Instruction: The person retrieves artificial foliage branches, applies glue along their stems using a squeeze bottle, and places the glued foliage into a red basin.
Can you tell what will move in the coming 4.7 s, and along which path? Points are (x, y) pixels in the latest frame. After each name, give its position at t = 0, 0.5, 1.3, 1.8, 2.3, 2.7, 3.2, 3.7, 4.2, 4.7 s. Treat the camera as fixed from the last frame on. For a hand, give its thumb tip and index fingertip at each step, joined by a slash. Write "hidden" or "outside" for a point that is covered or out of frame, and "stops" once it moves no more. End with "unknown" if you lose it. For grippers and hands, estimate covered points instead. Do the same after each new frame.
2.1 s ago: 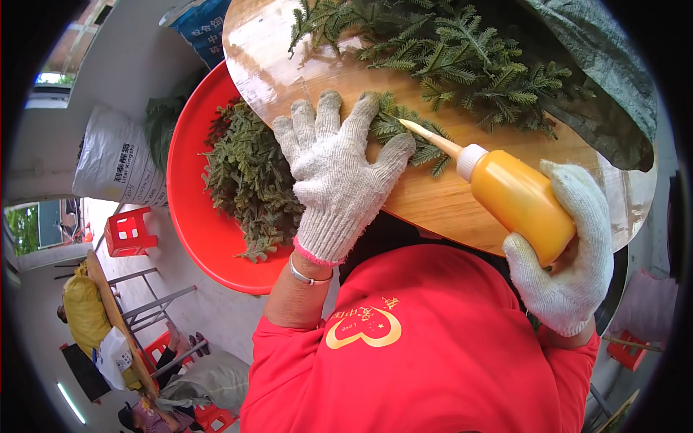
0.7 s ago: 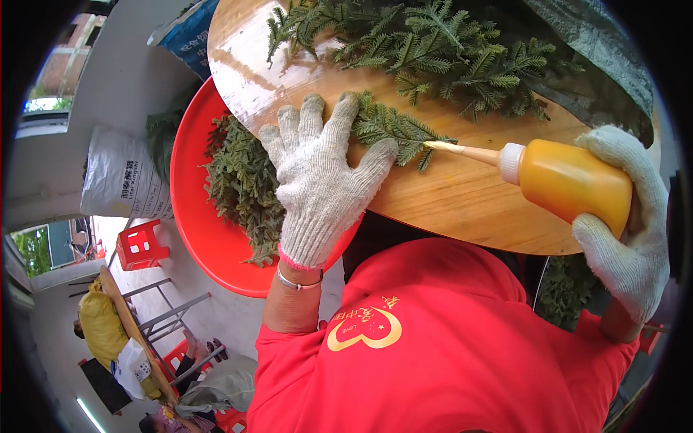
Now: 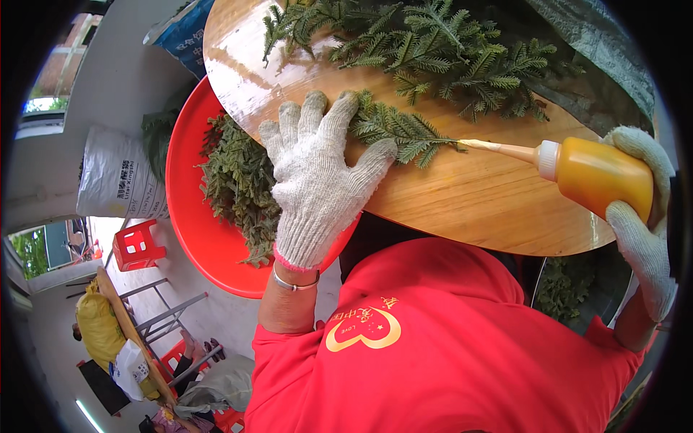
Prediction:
yellow glue squeeze bottle: (598, 178) (619, 191) (582, 167) (576, 172) (577, 176) (569, 174) (486, 137) (451, 132) (461, 142) (446, 160)
green artificial fir sprig: (401, 130) (399, 131) (447, 146) hidden hidden hidden hidden hidden hidden hidden
green artificial fir sprig: (287, 28) (287, 28) (287, 28) (287, 28) (270, 103) (304, 120) (311, 119) (325, 123) (334, 122) (331, 122)
left hand: (385, 151)/(352, 101) (377, 145)/(357, 118) (447, 180)/(439, 104) (261, 106)/(220, 75) (281, 146)/(260, 119) (389, 209)/(380, 152) (283, 130)/(254, 107) (303, 138)/(276, 119) (303, 128)/(287, 113) (292, 126)/(270, 106)
right hand: (622, 214)/(623, 139) (643, 223)/(636, 155) (610, 183)/(592, 144) (607, 185)/(587, 148) (606, 187)/(584, 151) (598, 189)/(582, 151) (513, 153)/(514, 100) (469, 149)/(477, 95) (473, 178)/(485, 110) (458, 195)/(471, 132)

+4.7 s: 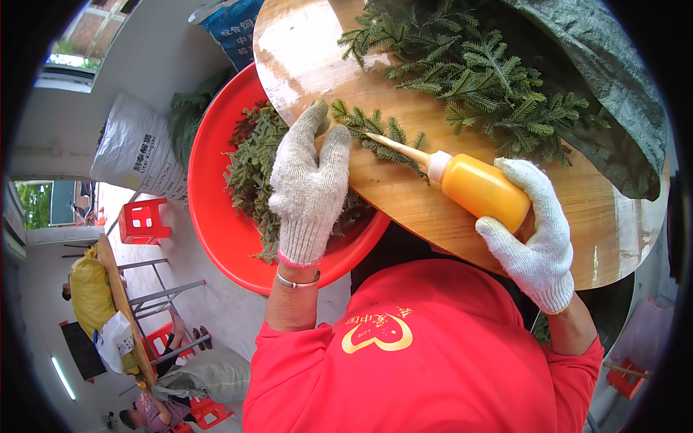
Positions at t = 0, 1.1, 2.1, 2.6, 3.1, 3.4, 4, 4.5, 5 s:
yellow glue squeeze bottle: (480, 189) (480, 171) (510, 172) (530, 197) (544, 213) (553, 227) (587, 211) (558, 192) (568, 201)
green artificial fir sprig: (379, 136) (379, 127) (382, 130) (383, 129) (384, 131) (385, 132) (389, 119) (407, 121) (389, 125)
left hand: (343, 132)/(322, 109) (376, 145)/(338, 108) (368, 148)/(331, 111) (371, 147)/(332, 111) unknown
right hand: (485, 223)/(506, 169) (496, 207)/(510, 137) (524, 221)/(539, 139) (553, 237)/(552, 163) (566, 255)/(571, 186) (567, 270)/(579, 203) (596, 227)/(581, 177) (520, 196)/(502, 146) (539, 200)/(515, 152)

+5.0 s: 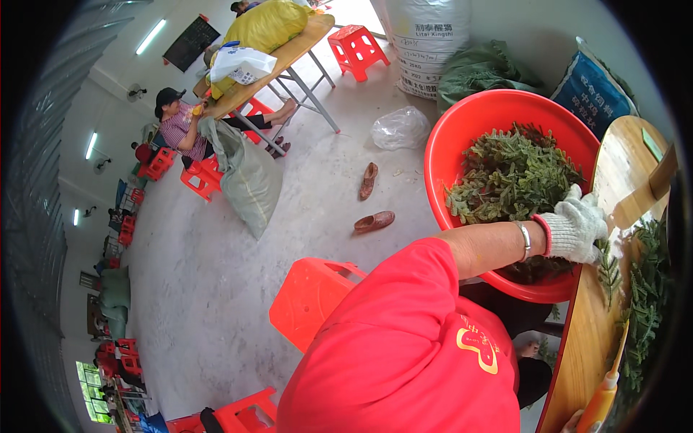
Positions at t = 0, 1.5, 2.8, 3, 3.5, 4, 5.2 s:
yellow glue squeeze bottle: (598, 407) (586, 395) (617, 350) (615, 353) (614, 358) (624, 381) (614, 371)
green artificial fir sprig: hidden (619, 214) (582, 336) (579, 342) (581, 349) (602, 363) (602, 334)
left hand: (594, 264)/(598, 242) (618, 205)/(619, 207) (585, 327)/(586, 330) (576, 337)/(576, 338) (576, 338)/(573, 344) (602, 353)/(608, 357) (603, 294)/(611, 281)
right hand: (604, 386)/(608, 361) (599, 411)/(590, 376) (625, 372)/(619, 339) (625, 375)/(619, 342) (623, 378)/(612, 350) unknown

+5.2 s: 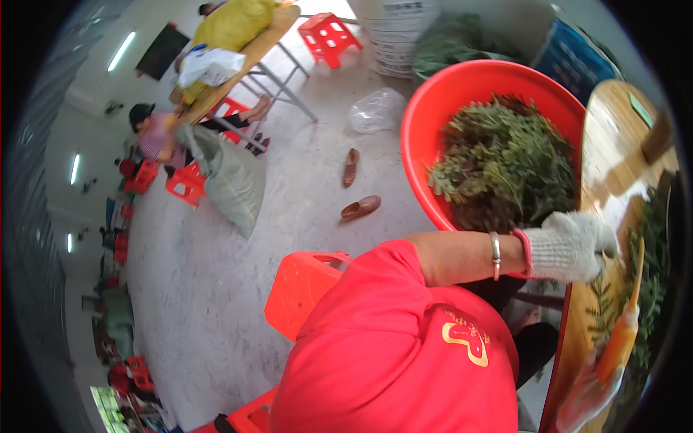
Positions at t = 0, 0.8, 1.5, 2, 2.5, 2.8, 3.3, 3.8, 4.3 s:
yellow glue squeeze bottle: (618, 345) (605, 382) (594, 383) (591, 383) (599, 366) (596, 365) stops
green artificial fir sprig: (601, 309) (595, 266) (595, 266) (591, 263) (591, 266) (592, 265) (595, 270) (589, 267) (588, 264)
left hand: (599, 267)/(606, 251) (591, 226)/(595, 209) (599, 266)/(626, 256) (562, 299)/(595, 279) (566, 298)/(593, 278) (561, 302)/(590, 281) (587, 274)/(605, 247) (586, 289)/(605, 240) (582, 283)/(594, 229)
right hand: (627, 338)/(619, 310) (613, 396)/(619, 376) (600, 395)/(608, 381) (591, 397)/(605, 380) (597, 382)/(615, 365) (593, 378)/(609, 365) (595, 375)/(610, 363) (584, 378)/(608, 363) (579, 378)/(609, 362)

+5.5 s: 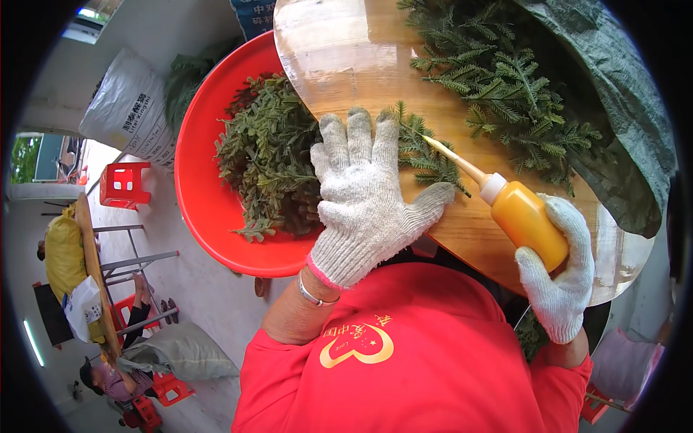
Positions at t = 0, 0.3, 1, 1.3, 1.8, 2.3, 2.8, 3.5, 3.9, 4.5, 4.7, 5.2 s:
yellow glue squeeze bottle: (526, 222) (531, 223) (543, 234) (550, 244) (562, 253) (573, 266) (580, 278) (565, 214) (575, 215) (582, 220) (594, 225) (602, 224)
green artificial fir sprig: (424, 152) (424, 153) (426, 152) (427, 150) (423, 151) (427, 152) (430, 153) (433, 128) (424, 91) hidden hidden hidden
left hand: (427, 188)/(384, 119) (429, 187)/(384, 115) (435, 186)/(386, 115) (440, 189)/(386, 117) (436, 193)/(388, 117) (433, 194)/(386, 118) (436, 191)/(386, 119) (398, 151)/(389, 129) (432, 160)/(433, 127) (280, 138)/(264, 111) (427, 90)/(433, 51) (528, 73)/(518, 64)
right hand: (521, 256)/(547, 209) (532, 257)/(556, 207) (555, 278)/(562, 217) (557, 289)/(568, 230) (572, 298)/(585, 238) (581, 310)/(591, 257) (584, 322)/(600, 271) (583, 233)/(572, 193) (598, 239)/(571, 192) (614, 228)/(568, 209) (622, 227)/(577, 212) (617, 209)/(588, 207)

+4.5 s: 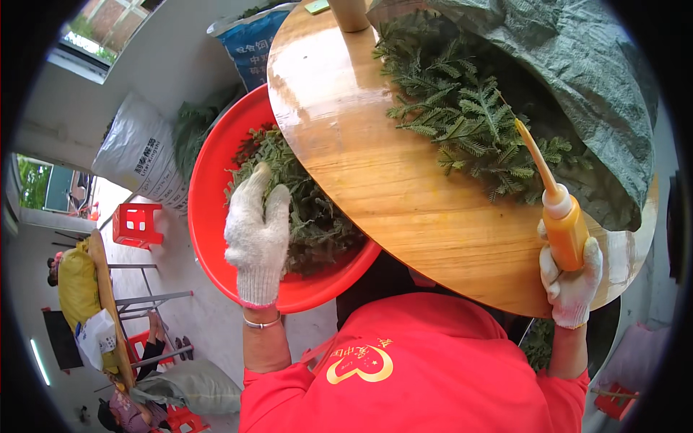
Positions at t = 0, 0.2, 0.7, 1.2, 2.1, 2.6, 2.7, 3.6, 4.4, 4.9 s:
yellow glue squeeze bottle: (565, 231) (578, 233) (586, 230) (581, 226) (580, 235) (579, 227) (578, 227) (515, 207) (510, 210) (508, 201)
green artificial fir sprig: hidden hidden hidden (272, 123) (357, 73) (367, 140) (426, 167) (411, 165) (413, 166) (416, 168)
left hand: (280, 192)/(264, 169) (396, 141)/(395, 106) (488, 104)/(479, 97) (214, 131)/(236, 109) (314, 35)/(315, 28) (452, 189)/(459, 148) (445, 185)/(446, 117) (379, 177)/(368, 138) (380, 174)/(370, 138) (378, 174)/(376, 147)
right hand: (598, 231)/(551, 222) (607, 227)/(559, 224) (600, 211)/(570, 217) (601, 218)/(561, 228) (608, 227)/(559, 229) (607, 225)/(560, 213) (607, 223)/(561, 212) (521, 227)/(530, 182) (516, 232)/(527, 189) (519, 227)/(525, 170)

